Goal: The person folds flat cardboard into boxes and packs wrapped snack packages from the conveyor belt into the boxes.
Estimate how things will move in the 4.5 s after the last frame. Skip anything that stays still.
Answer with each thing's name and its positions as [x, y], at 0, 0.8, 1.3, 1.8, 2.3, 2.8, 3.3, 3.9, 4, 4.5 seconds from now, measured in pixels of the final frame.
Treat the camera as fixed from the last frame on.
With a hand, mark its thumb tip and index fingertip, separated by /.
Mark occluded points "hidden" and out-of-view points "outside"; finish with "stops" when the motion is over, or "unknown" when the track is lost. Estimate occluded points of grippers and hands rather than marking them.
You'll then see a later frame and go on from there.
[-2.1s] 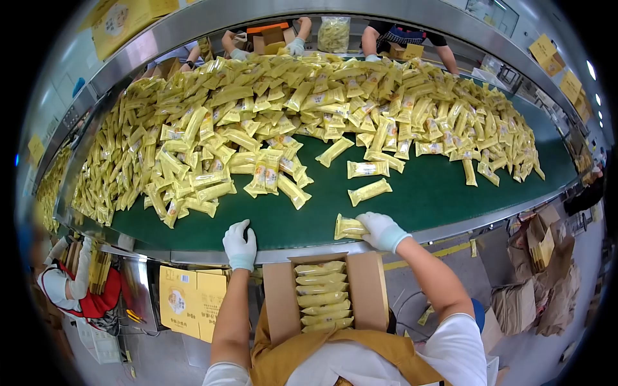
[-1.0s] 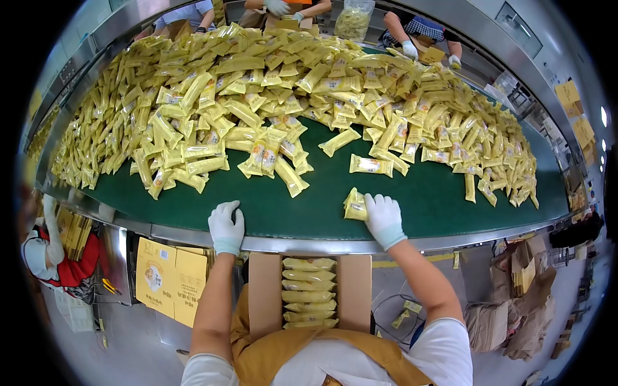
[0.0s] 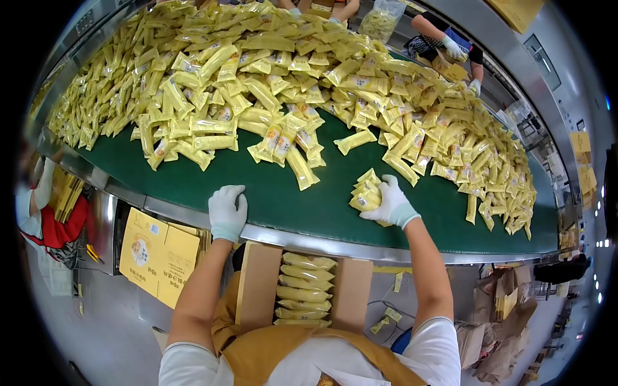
yellow cardboard box: [304, 288] [304, 288] [304, 288] [302, 287] [331, 249] [305, 64] outside outside stops
bunch of yellow snack packages: [368, 194] [307, 298] [299, 307] [304, 307] hidden hidden hidden hidden hidden hidden
left hand: [241, 195]/[243, 189] [240, 195]/[241, 190] [240, 195]/[242, 190] [247, 213]/[246, 204] [297, 311]/[277, 264] [231, 127]/[182, 80] outside [241, 280]/[229, 264] [255, 275]/[234, 257] [257, 276]/[241, 258]
right hand: [363, 216]/[377, 184] [322, 325]/[319, 290] [290, 334]/[284, 296] [319, 260]/[330, 252] [382, 245]/[386, 244] [458, 121]/[429, 93] outside [369, 272]/[373, 269] [365, 280]/[378, 278] [370, 283]/[390, 273]

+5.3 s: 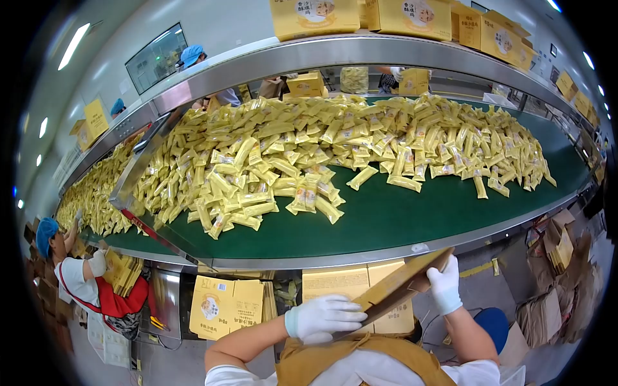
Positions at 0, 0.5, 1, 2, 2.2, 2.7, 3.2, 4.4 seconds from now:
yellow cardboard box: [396, 288] [349, 286] [358, 283] [350, 303] [359, 306] [359, 298] stops
left hand: [335, 336]/[355, 324] [350, 306]/[345, 298] [361, 316]/[369, 273] [322, 295]/[321, 298] [331, 300]/[329, 306] [327, 283]/[322, 289] [306, 254]/[300, 240] [310, 177]/[298, 166]
right hand: [428, 268]/[432, 253] [372, 313]/[376, 284] [371, 286]/[393, 240] [375, 296]/[380, 256] [381, 301]/[386, 261] [387, 282]/[395, 256] [390, 227]/[389, 218] [383, 159]/[392, 156]

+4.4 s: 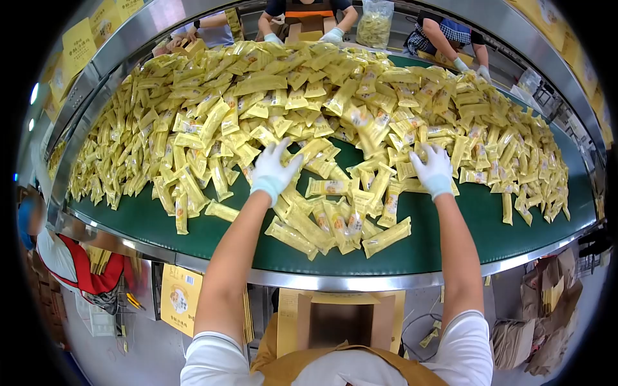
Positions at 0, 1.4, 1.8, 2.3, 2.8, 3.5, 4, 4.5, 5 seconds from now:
bunch of yellow snack packages: hidden [387, 267] [419, 218] [392, 205] [407, 216] [405, 237] [433, 212] [415, 241] [417, 255]
bunch of yellow snack packages: hidden [280, 254] [283, 228] [281, 206] [277, 228] [275, 243] [227, 210] [248, 194] [273, 223]
left hand: [302, 161]/[287, 141] [292, 266]/[295, 243] [277, 245]/[292, 233] [284, 223]/[283, 201] [273, 238]/[273, 220] [276, 266]/[274, 230] [243, 220]/[235, 212] [261, 194]/[247, 194] [287, 246]/[260, 213]
right hand: [410, 152]/[421, 147] [390, 276]/[389, 257] [408, 222]/[424, 207] [388, 215]/[397, 210] [416, 228]/[420, 214] [399, 258]/[420, 222] [424, 226]/[436, 218] [410, 265]/[426, 233] [414, 280]/[426, 245]

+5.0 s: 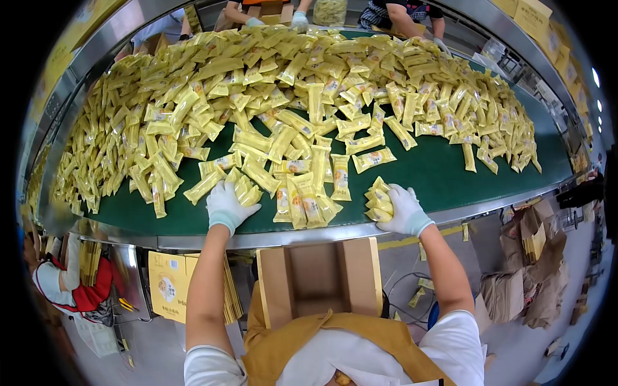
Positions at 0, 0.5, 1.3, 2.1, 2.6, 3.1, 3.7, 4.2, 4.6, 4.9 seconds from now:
bunch of yellow snack packages: [380, 202] [386, 215] hidden [319, 298] stops
bunch of yellow snack packages: [242, 189] [221, 201] [331, 281] [315, 267] stops
bunch of yellow snack packages: hidden hidden hidden hidden hidden [344, 198] [346, 180] [350, 196] [345, 208] [351, 208]
bunch of yellow snack packages: hidden hidden hidden hidden hidden [269, 204] [265, 182] [241, 173] [227, 159] [233, 164]
left hand: [257, 207]/[229, 180] [239, 217]/[203, 183] [322, 282]/[329, 250] [308, 273]/[318, 261] [289, 219]/[291, 168] [272, 229]/[268, 192] [265, 194]/[254, 174] [242, 191]/[231, 169] [241, 167]/[221, 164] [239, 175]/[227, 164]
right hand: [381, 225]/[387, 191] [381, 241]/[391, 184] [311, 308]/[302, 293] [336, 278]/[327, 274] [318, 207]/[310, 163] [358, 223]/[342, 201] [360, 193]/[361, 178] [363, 204]/[363, 190] [361, 216]/[356, 200] [365, 207]/[363, 199]

